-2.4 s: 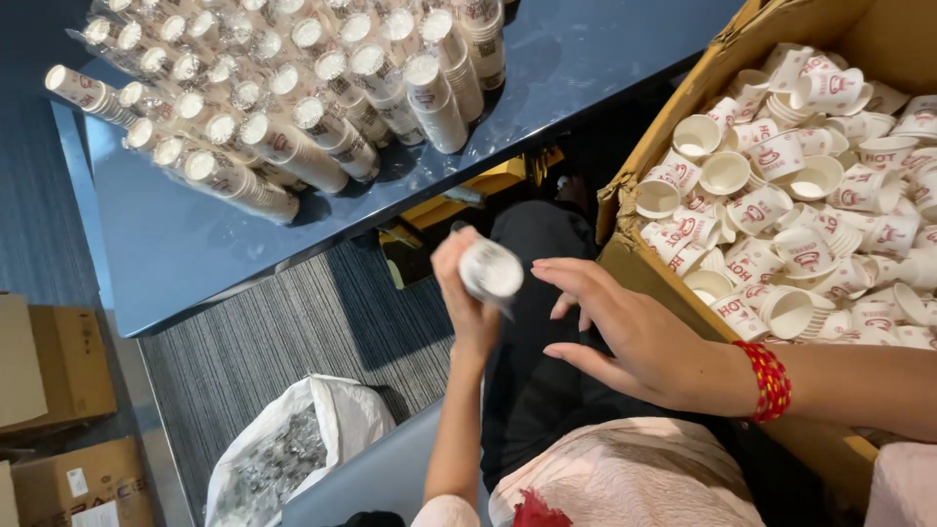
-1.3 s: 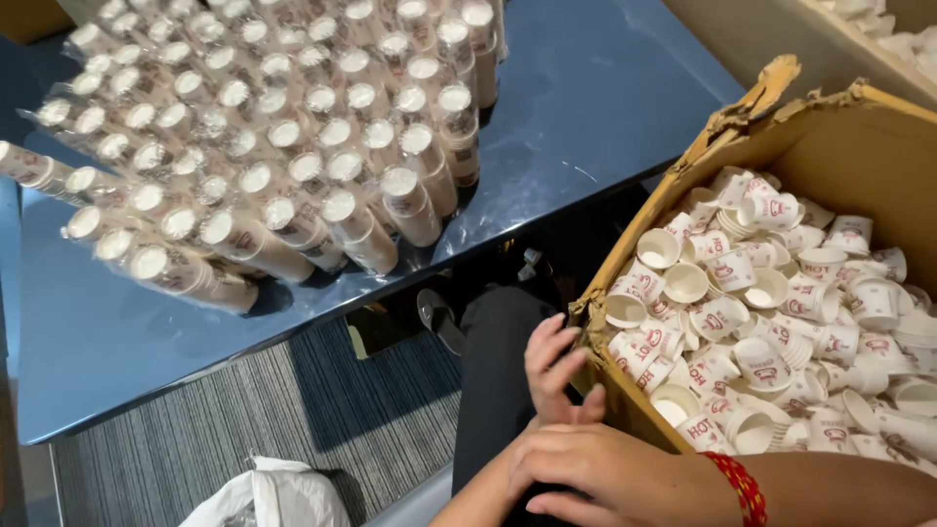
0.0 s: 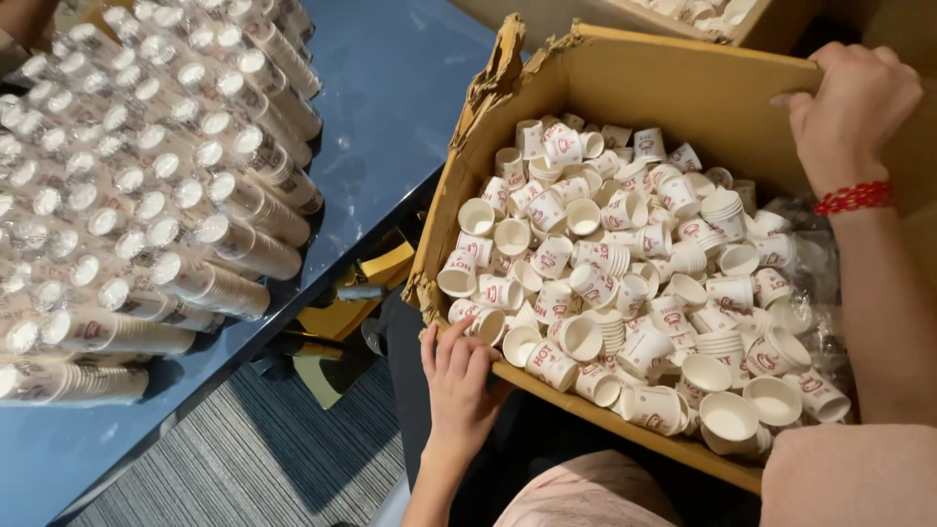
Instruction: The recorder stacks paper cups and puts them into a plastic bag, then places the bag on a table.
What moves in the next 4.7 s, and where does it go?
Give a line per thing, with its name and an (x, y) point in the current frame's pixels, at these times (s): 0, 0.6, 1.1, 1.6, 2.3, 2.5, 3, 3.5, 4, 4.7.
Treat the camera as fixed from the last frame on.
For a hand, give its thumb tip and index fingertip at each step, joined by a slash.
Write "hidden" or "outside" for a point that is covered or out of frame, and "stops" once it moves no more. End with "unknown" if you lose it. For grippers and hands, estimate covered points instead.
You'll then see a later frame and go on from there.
torn cardboard box of loose cups: (637, 263) (651, 241) (634, 224) (603, 252) stops
left hand: (517, 370)/(498, 349) (509, 372)/(501, 354) (520, 378)/(496, 349) (533, 300)/(517, 266) (533, 308)/(514, 250) (530, 312)/(512, 255) (529, 319)/(508, 260) (525, 322)/(507, 262) stops
right hand: (797, 98)/(824, 74) (854, 60)/(838, 49) unknown

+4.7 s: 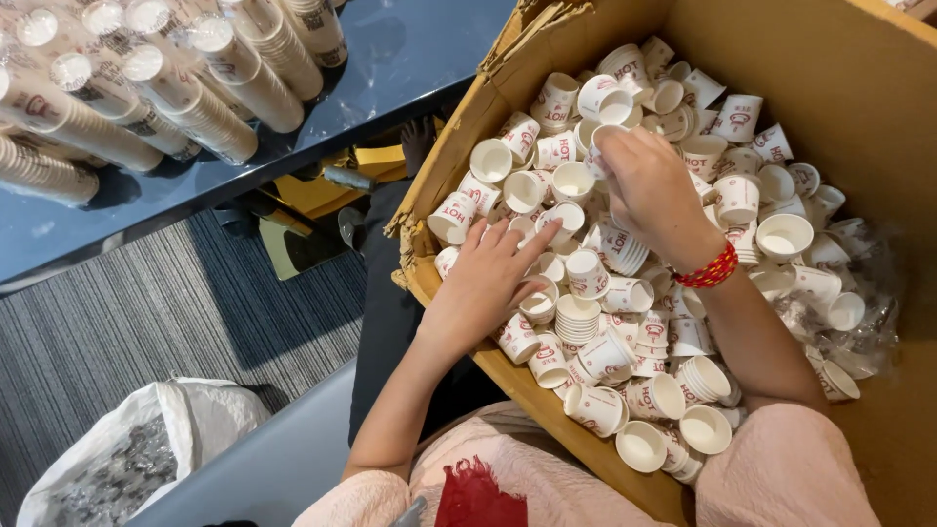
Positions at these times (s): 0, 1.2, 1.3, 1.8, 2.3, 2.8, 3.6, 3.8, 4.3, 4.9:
tall stack of nested paper cups: (608, 146) (608, 135) (612, 136) (538, 245) (530, 265) (520, 267) (482, 239) (484, 237) (513, 266) (503, 250)
short stack of paper cups: hidden hidden hidden hidden (602, 131) (660, 88) hidden hidden hidden hidden
left hand: (546, 285)/(556, 218) (480, 196)/(433, 150) (478, 198)/(436, 152) (543, 278)/(532, 184) (557, 284)/(545, 204) (521, 292)/(521, 196) (526, 267)/(482, 196) (523, 260)/(474, 192) (530, 302)/(514, 205) (532, 277)/(498, 197)
right hand: (605, 170)/(600, 155) (595, 154)/(610, 138) (601, 148)/(616, 138) (537, 264)/(550, 250) (609, 142)/(604, 117) (665, 102)/(698, 37) (562, 218)/(538, 178) (539, 243)/(525, 213) (549, 253)/(542, 228) (553, 210)/(531, 191)

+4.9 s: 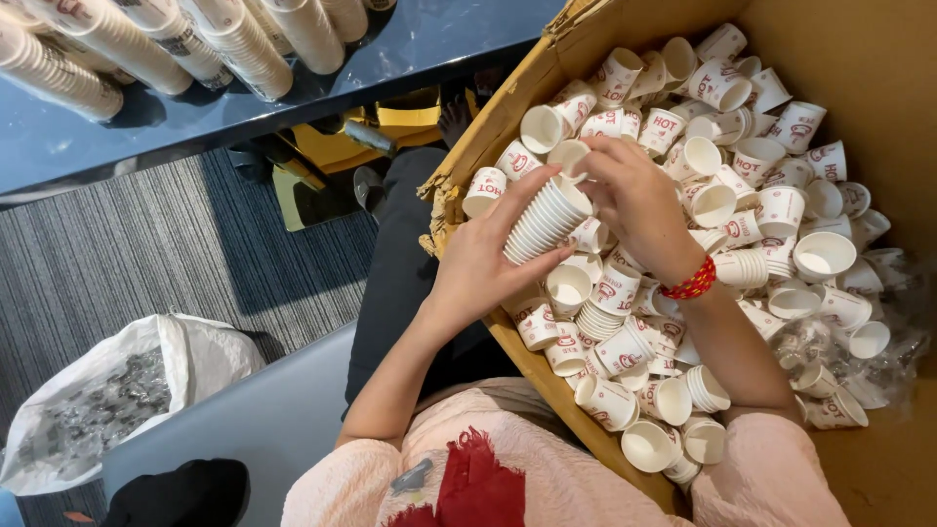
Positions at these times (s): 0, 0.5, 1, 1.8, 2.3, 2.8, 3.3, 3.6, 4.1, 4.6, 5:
tall stack of nested paper cups: (546, 222) (546, 216) (558, 234) (572, 244) (571, 243) (574, 245) (575, 241) (560, 222) (560, 214) (540, 160) (537, 186)
small bunch of nested paper cups: hidden hidden hidden (581, 118) (623, 75) (602, 99) (578, 119) (625, 126) (584, 181) hidden hidden
single white paper cup: (570, 160) (568, 185) hidden hidden hidden hidden hidden hidden hidden hidden hidden
left hand: (570, 254)/(552, 166) (567, 260)/(553, 160) (574, 268)/(580, 176) (569, 277)/(593, 203) (569, 279)/(593, 200) (568, 276)/(591, 199) (565, 276)/(588, 190) (568, 261)/(548, 159) (569, 259)/(544, 157) (468, 169)/(472, 124) (506, 160)/(557, 170)
right hand: (597, 192)/(580, 168) (590, 210)/(585, 202) (641, 148)/(632, 126) (603, 144)/(576, 123) (619, 106)/(626, 89) (599, 120)/(607, 108) (579, 146)/(589, 134) (647, 129)/(634, 121) (592, 207)/(584, 203) (621, 178)/(597, 160) (566, 321)/(562, 300)

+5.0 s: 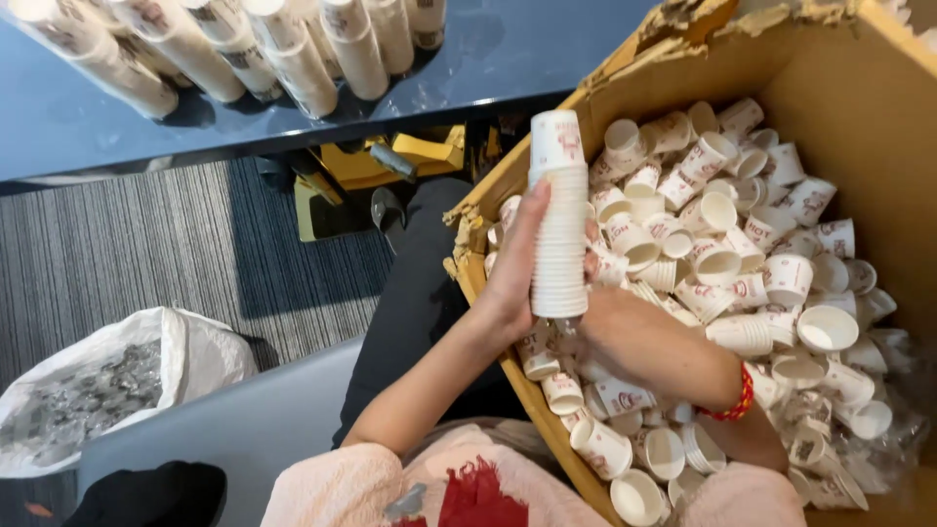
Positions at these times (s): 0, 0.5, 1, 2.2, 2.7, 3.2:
tall stack of nested paper cups: (559, 215) (529, 230) (532, 232) (526, 205) (542, 225) (587, 264)
left hand: (534, 188)/(579, 203) (509, 199)/(555, 224) (512, 200)/(558, 219) (512, 190)/(528, 177) (530, 209)/(549, 184) (594, 257)/(603, 228)
right hand: (570, 349)/(569, 328) (553, 354)/(560, 330) (543, 336)/(564, 307) (554, 300)/(562, 294) (543, 307)/(556, 305) (634, 244)/(664, 214)

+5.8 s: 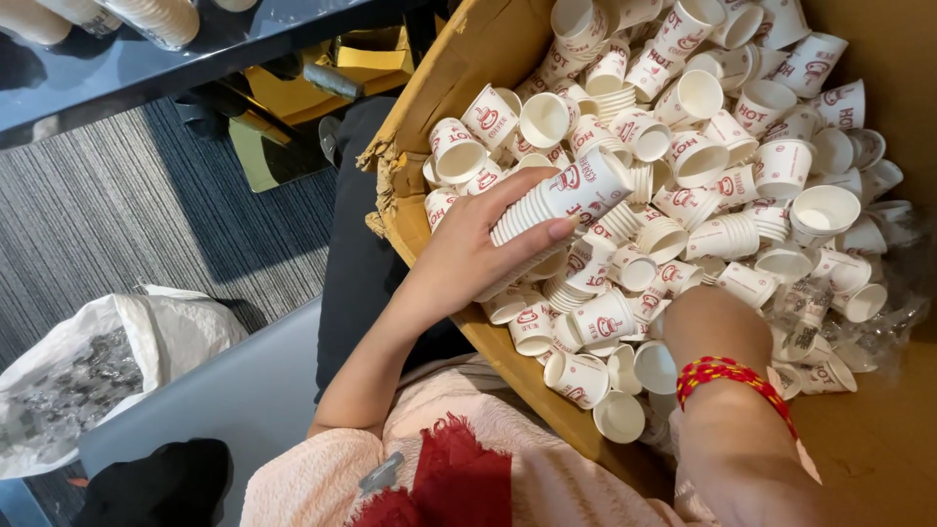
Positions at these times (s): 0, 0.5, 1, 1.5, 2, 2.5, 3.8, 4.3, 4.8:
tall stack of nested paper cups: (556, 208) (560, 225) (543, 234) (462, 194) (485, 211) (526, 239) (523, 196) (533, 216) (520, 219)
single white paper cup: hidden hidden hidden hidden (602, 110) (553, 170) hidden hidden hidden
left hand: (565, 229)/(557, 179) (570, 244)/(562, 196) (557, 238)/(555, 192) (427, 143)/(516, 158) (452, 178)/(509, 170) (524, 213)/(551, 179) (545, 220)/(503, 153) (554, 239)/(517, 164) (532, 216)/(521, 165)

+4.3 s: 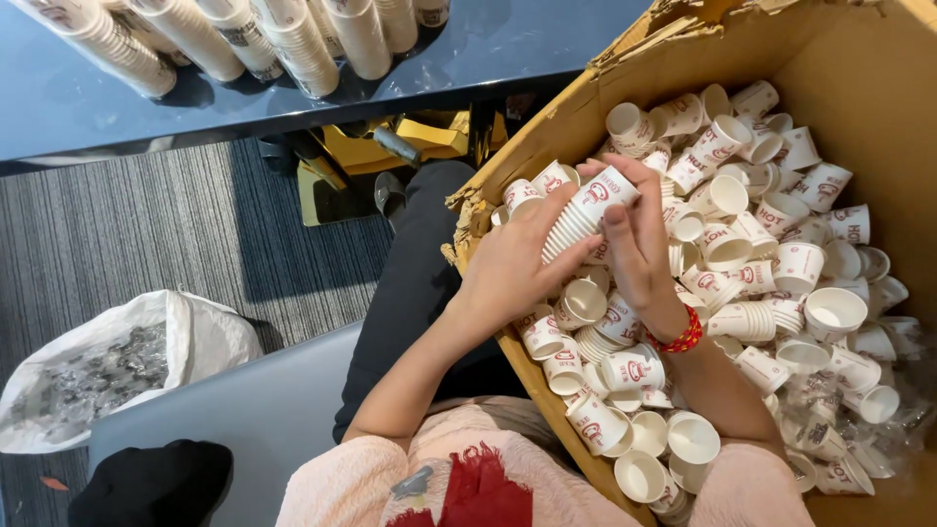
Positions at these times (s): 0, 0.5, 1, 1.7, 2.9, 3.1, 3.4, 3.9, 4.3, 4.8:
tall stack of nested paper cups: (578, 222) (567, 222) (565, 227) (559, 235) (580, 230) (581, 230) (569, 229) (561, 225) (430, 110) (403, 32)
left hand: (595, 242)/(571, 179) (581, 216)/(574, 180) (572, 206)/(570, 181) (576, 228)/(569, 189) (592, 251)/(581, 190) (591, 251)/(583, 191) (570, 220)/(572, 185) (563, 218)/(557, 175) (413, 92)/(416, 67) (432, 24)/(381, 5)
right hand: (622, 206)/(623, 151) (609, 204)/(633, 169) (601, 217)/(605, 208) (609, 220)/(618, 212) (612, 209)/(613, 195) (612, 209)/(612, 194) (616, 210)/(628, 153) (597, 217)/(613, 161) (610, 214)/(634, 151) (598, 199)/(622, 150)

